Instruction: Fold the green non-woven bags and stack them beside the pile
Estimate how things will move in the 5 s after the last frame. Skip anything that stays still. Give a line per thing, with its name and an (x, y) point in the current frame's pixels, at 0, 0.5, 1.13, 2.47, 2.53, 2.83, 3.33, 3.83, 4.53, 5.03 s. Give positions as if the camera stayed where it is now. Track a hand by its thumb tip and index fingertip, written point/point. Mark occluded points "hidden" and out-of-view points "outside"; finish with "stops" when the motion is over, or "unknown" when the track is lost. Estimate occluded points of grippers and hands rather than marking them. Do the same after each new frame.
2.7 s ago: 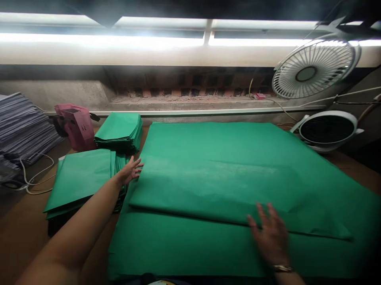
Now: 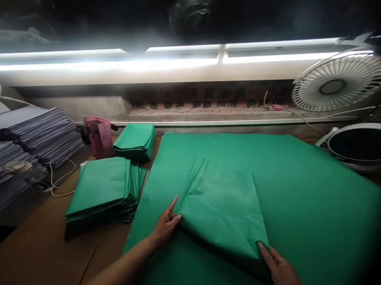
green non-woven bag: (221, 207) (217, 199) (218, 195) (217, 205) (216, 206) (216, 205) (216, 203) (216, 206) (219, 203) (219, 202)
left hand: (182, 212)/(176, 197) (182, 205)/(175, 190) (200, 202)/(203, 186) (193, 172)/(184, 161) (196, 169)/(187, 158) (201, 169)/(196, 155) (207, 175)/(206, 165) (208, 157)/(205, 150) (184, 239)/(186, 210) (178, 224)/(191, 209)
right hand: (259, 241)/(252, 241) (252, 222)/(250, 225) (249, 225)/(250, 227) (245, 190)/(256, 186) (244, 184)/(253, 184) (245, 182)/(246, 187) (225, 190)/(226, 178) (234, 166)/(242, 163) (195, 229)/(192, 208) (239, 223)/(239, 204)

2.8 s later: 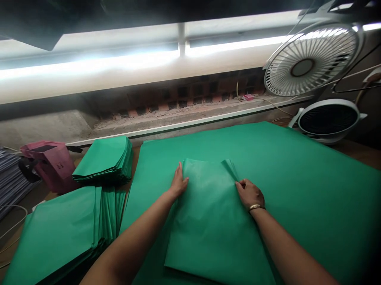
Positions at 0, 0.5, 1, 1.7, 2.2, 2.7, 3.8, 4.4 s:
green non-woven bag: (211, 218) (211, 216) (212, 218) (214, 219) (214, 217) (209, 238) (195, 212) (201, 214)
left hand: (187, 178)/(180, 163) (195, 184)/(193, 172) (193, 162)/(189, 155) outside/(177, 240) (170, 263)/(183, 238) (172, 244)/(180, 230) (167, 215)/(160, 224) (183, 203)/(182, 187)
right hand: (236, 182)/(238, 187) (217, 197)/(216, 182) (222, 166)/(228, 160) (191, 265)/(184, 234) (240, 237)/(235, 211) (269, 268)/(257, 242) (230, 216)/(241, 224) (230, 209)/(234, 212)

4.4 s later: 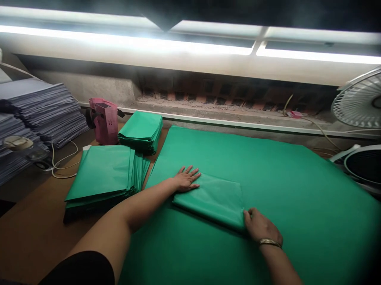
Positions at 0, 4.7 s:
green non-woven bag: (256, 190) (243, 208)
left hand: (200, 186)/(201, 174) (166, 205)/(165, 191)
right hand: (242, 207)/(244, 211) (321, 218)/(325, 226)

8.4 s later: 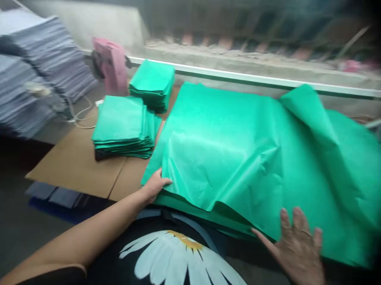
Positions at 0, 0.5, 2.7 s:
green non-woven bag: (250, 162) (262, 161) (213, 153)
left hand: (174, 179)/(174, 168) (181, 183)/(179, 178) (153, 178)/(155, 168)

